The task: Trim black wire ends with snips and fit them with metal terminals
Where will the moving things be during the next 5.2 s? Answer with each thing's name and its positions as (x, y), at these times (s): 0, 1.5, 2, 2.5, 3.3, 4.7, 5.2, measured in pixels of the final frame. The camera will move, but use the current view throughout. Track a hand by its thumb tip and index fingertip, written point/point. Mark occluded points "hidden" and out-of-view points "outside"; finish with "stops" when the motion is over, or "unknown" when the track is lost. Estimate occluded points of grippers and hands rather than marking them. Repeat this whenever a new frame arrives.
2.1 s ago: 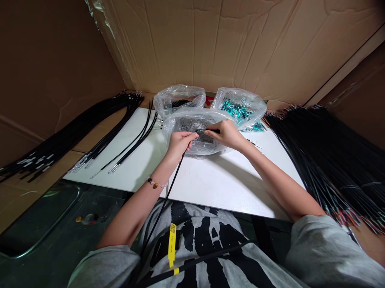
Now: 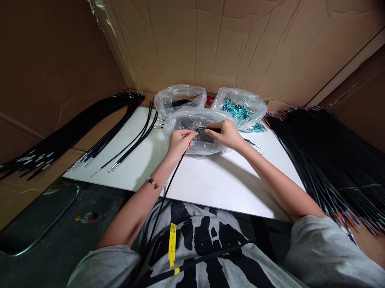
right hand: (205, 131)/(212, 138) (208, 127)/(212, 134) (205, 132)/(202, 130) (203, 130)/(205, 134) (203, 132)/(204, 135) (204, 130)/(205, 136) (205, 130)/(207, 136)

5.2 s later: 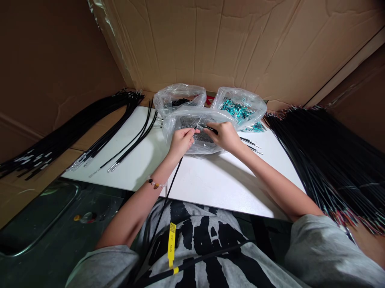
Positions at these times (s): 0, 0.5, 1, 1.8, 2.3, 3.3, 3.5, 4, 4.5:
small black thread snips: (211, 129) (211, 129) (211, 129) (211, 129) (214, 125) stops
left hand: (198, 127)/(199, 133) (199, 132)/(201, 133) (200, 131)/(198, 132) (197, 133)/(197, 131) (198, 130)/(198, 132) (198, 133)/(202, 139) (199, 134)/(202, 139) (201, 136)/(204, 142) (201, 137)/(205, 143)
right hand: (205, 130)/(207, 136) (204, 130)/(210, 138) (204, 130)/(209, 137) (204, 130)/(207, 136) (206, 126)/(209, 132) (211, 129)/(213, 133) (213, 125)/(214, 130) (212, 128)/(209, 125) (212, 128)/(211, 129)

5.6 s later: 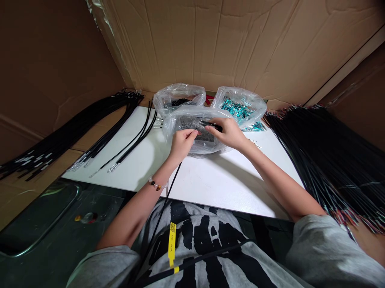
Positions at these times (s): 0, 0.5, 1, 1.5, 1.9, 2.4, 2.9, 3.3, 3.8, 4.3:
small black thread snips: (214, 126) (206, 130) (207, 129) (207, 128) (208, 132) (209, 130) (208, 130) (208, 131) (208, 130) (210, 127)
left hand: (197, 132)/(201, 137) (198, 128)/(194, 135) (195, 129)/(193, 130) (195, 128)/(194, 131) (195, 129)/(193, 131) (195, 130)/(192, 133) stops
right hand: (206, 127)/(206, 127) (201, 130)/(205, 138) (200, 130)/(201, 131) (201, 130)/(202, 132) (200, 131)/(203, 137) (201, 130)/(202, 132) (201, 130)/(203, 135) (200, 132)/(202, 134) (201, 131)/(203, 132) (203, 128)/(204, 129)

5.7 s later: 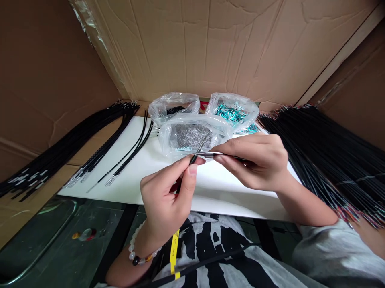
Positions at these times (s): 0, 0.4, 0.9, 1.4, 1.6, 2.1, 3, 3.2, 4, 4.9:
black cable with stripped end: (180, 182) (194, 166) (196, 168) (198, 170) (197, 170) (198, 171) (172, 223) (172, 230) (166, 226) (178, 210)
small black thread snips: (224, 157) (224, 159) (224, 164) (223, 163) (223, 162) (222, 165) (219, 172) (218, 165) (210, 155) (221, 148)
left hand: (192, 166)/(201, 160) (193, 171)/(204, 193) (197, 173)/(206, 165) (201, 173)/(213, 169) (201, 173)/(209, 165) (198, 176)/(209, 178) (191, 169)/(202, 193) (190, 169)/(200, 199) (191, 163)/(183, 185) (187, 159)/(191, 162)
right hand: (215, 158)/(207, 165) (218, 162)/(211, 165) (221, 168)/(217, 171) unknown

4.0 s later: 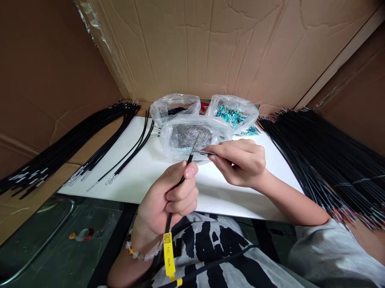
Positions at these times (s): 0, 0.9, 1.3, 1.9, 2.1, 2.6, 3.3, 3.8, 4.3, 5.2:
black cable with stripped end: (169, 221) (180, 207) (190, 158) (193, 158) (196, 159) (193, 158) (193, 172) (192, 174) stops
small black thread snips: (212, 154) (222, 148) (213, 153) (209, 157) (212, 156) (212, 155) (215, 167) (220, 171) (220, 170) (216, 170)
left hand: (193, 162)/(185, 183) (189, 158)/(193, 161) (190, 156)/(202, 172) (194, 158)/(203, 177) (195, 160)/(206, 174) (193, 158)/(205, 173) (191, 172)/(205, 194) (188, 178)/(205, 187) unknown
right hand: (210, 155)/(203, 158) (213, 150)/(209, 159) (208, 155)/(201, 157) (213, 157)/(209, 161) (212, 157)/(209, 162) (217, 157)/(204, 154) (210, 175)/(202, 161) (213, 180)/(206, 165) stops

